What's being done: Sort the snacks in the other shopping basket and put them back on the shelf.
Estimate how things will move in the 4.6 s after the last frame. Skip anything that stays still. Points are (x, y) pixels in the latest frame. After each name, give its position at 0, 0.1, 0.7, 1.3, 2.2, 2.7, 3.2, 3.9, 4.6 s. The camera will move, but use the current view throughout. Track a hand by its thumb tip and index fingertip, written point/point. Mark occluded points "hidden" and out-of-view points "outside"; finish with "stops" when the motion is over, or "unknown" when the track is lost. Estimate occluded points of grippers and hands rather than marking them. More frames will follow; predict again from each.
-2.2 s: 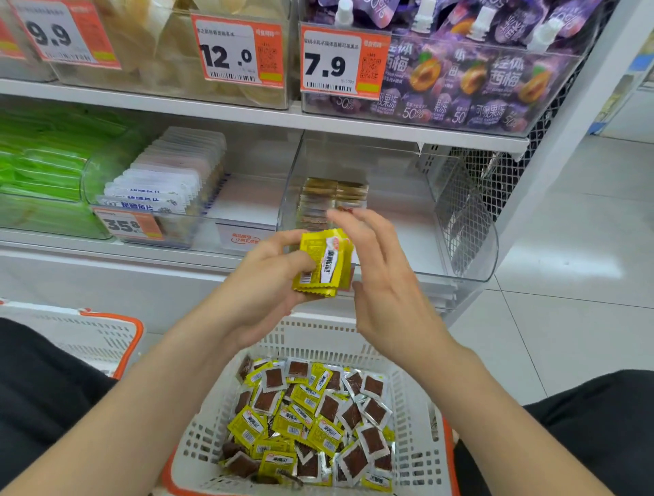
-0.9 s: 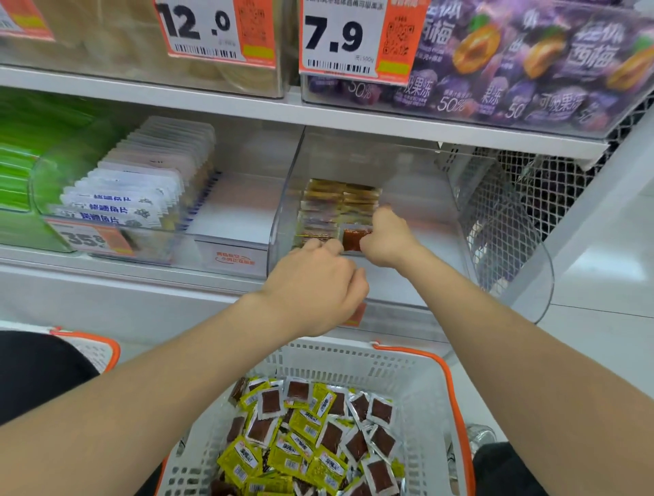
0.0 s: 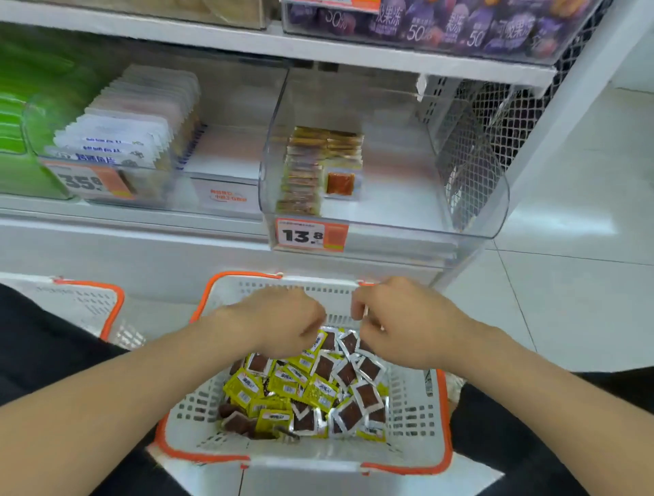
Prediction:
second stack of yellow snack packets: hidden hidden hidden (354, 369) (352, 381) (350, 378) (353, 398) (355, 377) (310, 291)
left hand: (311, 324)/(302, 330) (300, 348)/(293, 355) (320, 376)/(332, 365) (340, 378)/(352, 346) (332, 387)/(339, 362) (338, 378)/(340, 360) (328, 420)/(341, 411) (338, 404)/(336, 394) (296, 294)/(319, 288)
right hand: (368, 320)/(361, 322) (372, 344)/(371, 347) (362, 366)/(364, 340) (352, 391)/(360, 353) (351, 388)/(359, 368) (373, 403)/(370, 385) (382, 419)/(363, 388) (358, 367)/(368, 362) (306, 291)/(303, 278)

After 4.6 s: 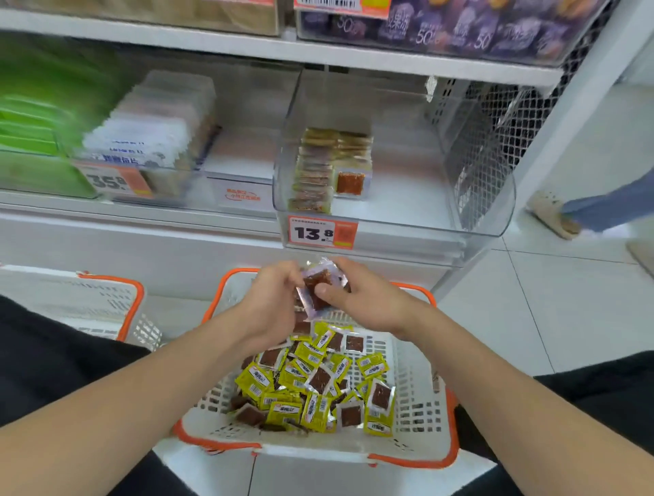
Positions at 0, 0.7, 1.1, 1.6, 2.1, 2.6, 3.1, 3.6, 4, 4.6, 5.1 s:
second stack of yellow snack packets: (321, 286) (317, 263) (335, 258) (326, 293) (334, 266) (333, 256) (341, 249) (346, 241) (344, 246) (355, 242) (333, 230)
left hand: (308, 289)/(330, 285) (325, 270)/(337, 237) (332, 269)/(343, 234) (330, 270)/(345, 268) (318, 285)/(334, 238) (335, 278)/(334, 231) (328, 264)/(331, 222) (314, 246)/(328, 213) (311, 254)/(317, 224) (316, 230)/(326, 210) (326, 221)/(342, 227)
right hand: (317, 286)/(314, 274) (335, 249)/(331, 237) (359, 239)/(371, 217) (349, 298)/(319, 238) (346, 262)/(345, 237) (350, 249)/(336, 250) (365, 241)/(350, 242) (367, 233)/(352, 233) (356, 239)/(338, 231) (358, 229)/(339, 223) (372, 266)/(348, 171)

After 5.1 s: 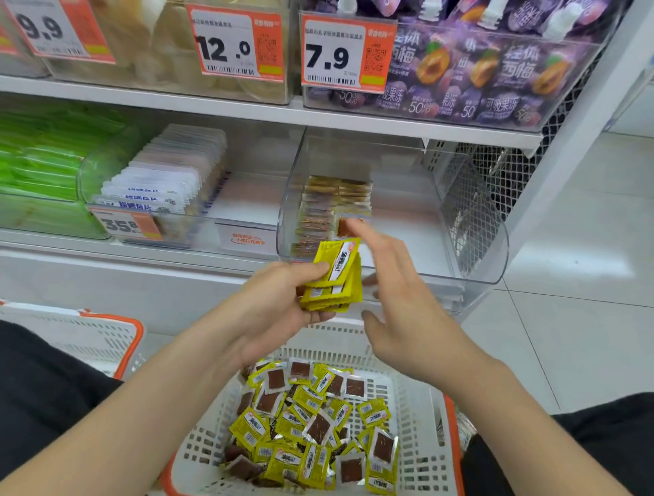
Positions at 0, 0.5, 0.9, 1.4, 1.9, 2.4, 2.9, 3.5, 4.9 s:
second stack of yellow snack packets: (333, 274) (340, 240) (355, 234) (348, 237) (350, 245) stops
third stack of yellow snack packets: hidden hidden hidden hidden hidden hidden hidden (322, 397) (308, 381)
left hand: (327, 269)/(342, 275) (321, 189)/(334, 249) (352, 258)/(334, 260) (350, 260)/(331, 270) (348, 259)/(338, 241) (282, 399)/(280, 401) (270, 422)/(260, 397) (301, 408)/(303, 401) (295, 401)/(291, 384)
right hand: (371, 314)/(347, 225) (345, 259)/(346, 218) (355, 248)/(364, 224) (355, 241)/(367, 222) (366, 233)/(380, 233) (333, 398)/(337, 405) (328, 404)/(328, 384) (325, 397)/(335, 387) (314, 366)/(323, 370)

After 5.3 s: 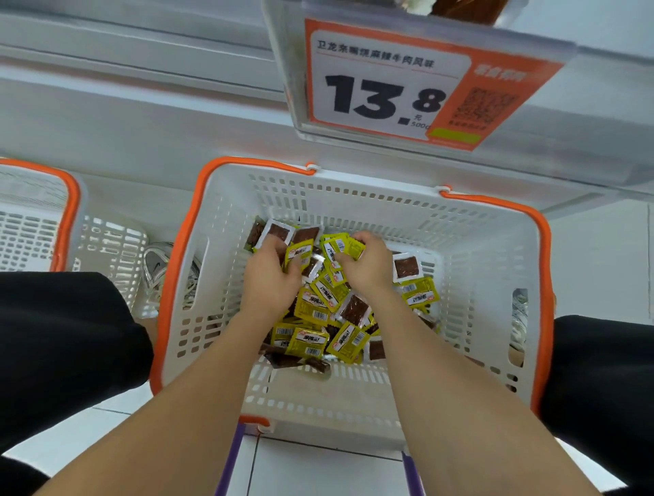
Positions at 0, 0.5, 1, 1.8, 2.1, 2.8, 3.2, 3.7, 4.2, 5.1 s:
second stack of yellow snack packets: (465, 10) (465, 10) (465, 10) (465, 10) (465, 10) (465, 10) (465, 10) (535, 3) outside outside
third stack of yellow snack packets: (325, 251) (351, 255) (376, 251) (434, 244) (532, 173) hidden outside outside (525, 4) (477, 40)
left hand: (295, 255)/(288, 250) (337, 264)/(327, 245) (350, 254)/(362, 213) (485, 239)/(494, 106) (502, 213)/(504, 28) outside (475, 35)/(502, 3) (491, 17)/outside outside outside
right hand: (336, 251)/(353, 235) (355, 264)/(359, 258) (403, 276)/(418, 224) (453, 239)/(441, 90) unknown

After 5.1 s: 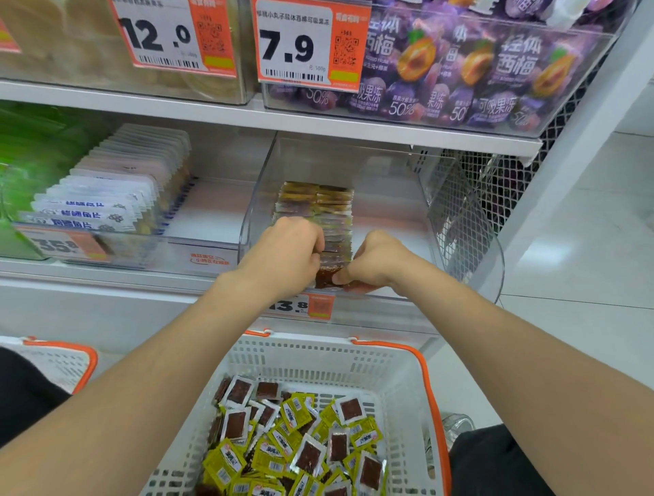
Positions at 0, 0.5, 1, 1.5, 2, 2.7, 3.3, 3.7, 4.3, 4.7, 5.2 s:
fourth stack of yellow snack packets: hidden hidden hidden hidden (261, 451) (273, 427) (245, 419) (244, 419) (239, 417) (259, 406) (261, 392)
left hand: (312, 246)/(320, 249) (297, 401)/(283, 397) (228, 459)/(238, 451) (226, 468)/(225, 434) (229, 461)/(243, 444) (247, 440)/(266, 419) (233, 431)/(244, 408) (230, 433)/(244, 410) (220, 435)/(236, 397) (244, 407)/(248, 387) (250, 396)/(256, 376)
right hand: (330, 287)/(349, 272) (330, 377)/(320, 377) (318, 450)/(318, 460) (296, 452)/(270, 425) (277, 461)/(285, 436) (279, 433)/(287, 416) outside/(267, 469) outside/(252, 484) (265, 474)/(269, 467) (268, 415)/(271, 416) (270, 399)/(283, 393)

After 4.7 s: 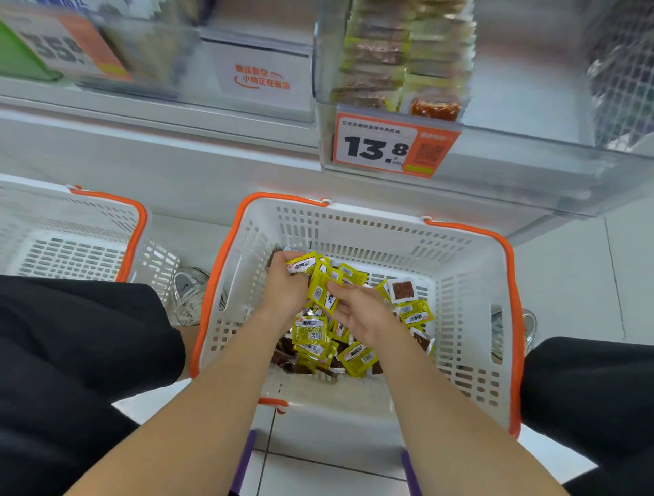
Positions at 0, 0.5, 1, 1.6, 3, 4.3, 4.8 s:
fourth stack of yellow snack packets: (316, 277) (318, 264) (324, 269) (328, 266) (347, 266) (382, 243) (412, 214)
left hand: (301, 276)/(304, 258) (307, 266)/(314, 247) (313, 259)/(319, 246) (324, 258)/(324, 246) (335, 257)/(344, 246) (373, 252)/(402, 220) (401, 216)/(411, 180)
right hand: (326, 287)/(328, 287) (329, 272)/(341, 267) (330, 271)/(323, 255) (331, 256)/(338, 259) (363, 261)/(365, 258) (420, 167)/(401, 146) (423, 197)/(432, 141)

